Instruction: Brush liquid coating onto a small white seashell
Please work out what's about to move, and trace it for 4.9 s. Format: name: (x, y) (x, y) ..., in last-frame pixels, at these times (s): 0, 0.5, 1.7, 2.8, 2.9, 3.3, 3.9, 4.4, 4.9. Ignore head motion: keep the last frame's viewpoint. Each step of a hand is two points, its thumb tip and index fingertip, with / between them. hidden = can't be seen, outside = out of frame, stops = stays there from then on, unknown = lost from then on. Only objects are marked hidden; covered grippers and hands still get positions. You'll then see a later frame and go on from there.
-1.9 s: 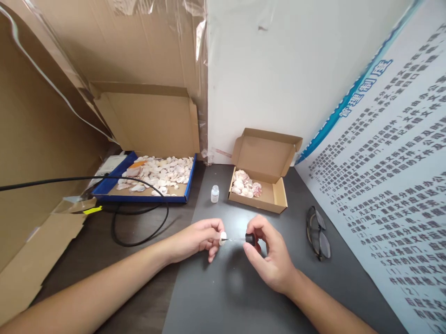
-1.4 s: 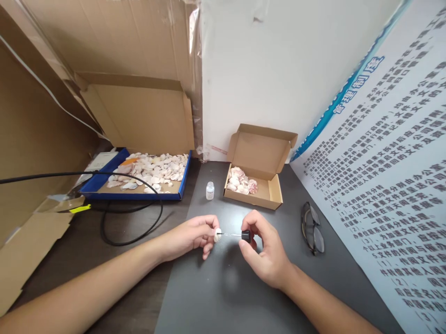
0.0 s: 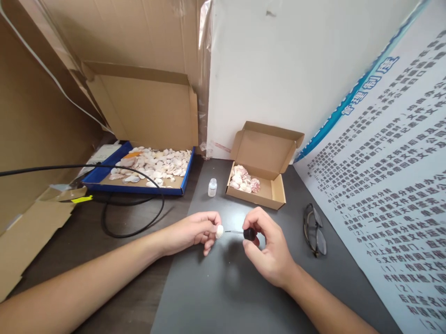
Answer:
right hand: (248, 243)/(246, 236) (243, 239)/(244, 233) (241, 242)/(243, 236) (239, 245)/(241, 239) (239, 242)/(241, 237) (240, 239)/(240, 234) stops

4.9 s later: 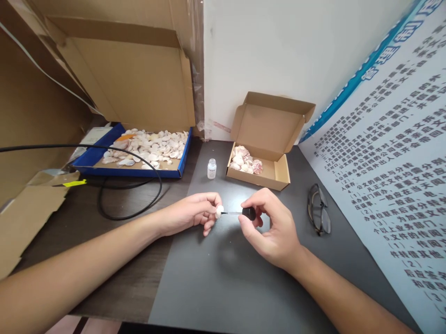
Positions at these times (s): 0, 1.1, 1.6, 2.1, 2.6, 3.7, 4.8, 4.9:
brush applicator with black cap: (242, 213) (242, 207) (239, 219) (238, 212) (237, 207) stops
right hand: (242, 216)/(244, 211) (241, 213)/(244, 207) (239, 221)/(240, 217) (236, 216)/(239, 210) (237, 212)/(236, 203) (236, 205)/(246, 212) (242, 202)/(259, 220) (241, 204)/(257, 222)

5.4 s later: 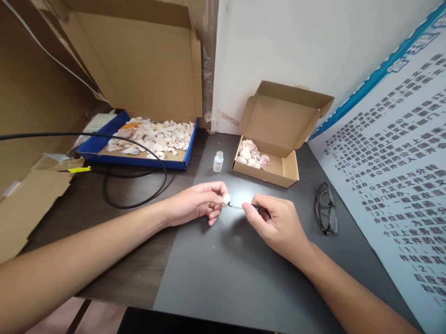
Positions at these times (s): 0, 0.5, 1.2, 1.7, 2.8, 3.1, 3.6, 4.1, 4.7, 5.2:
brush applicator with black cap: (245, 207) (248, 202) (249, 204) (248, 203) (244, 207) (243, 208) (250, 212) (250, 212) (248, 214) (242, 222)
right hand: (244, 203)/(265, 222) (248, 199)/(260, 217) (251, 199)/(262, 217) (248, 203)/(266, 219) (245, 206)/(257, 219) (245, 206)/(258, 219) (245, 211)/(260, 219) (246, 213)/(258, 219) (241, 215)/(257, 222) (236, 224)/(250, 229)

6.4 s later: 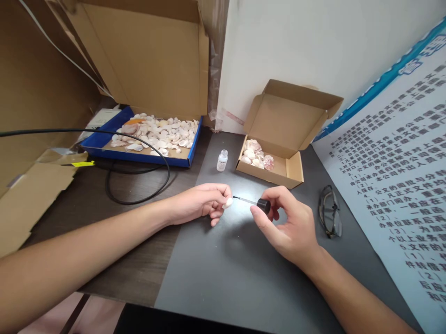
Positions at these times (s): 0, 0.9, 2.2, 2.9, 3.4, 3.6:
right hand: (254, 207)/(262, 209) (251, 213)/(262, 216) (255, 208)/(270, 218) (252, 209)/(262, 211) (248, 210)/(263, 217) (254, 210)/(266, 214)

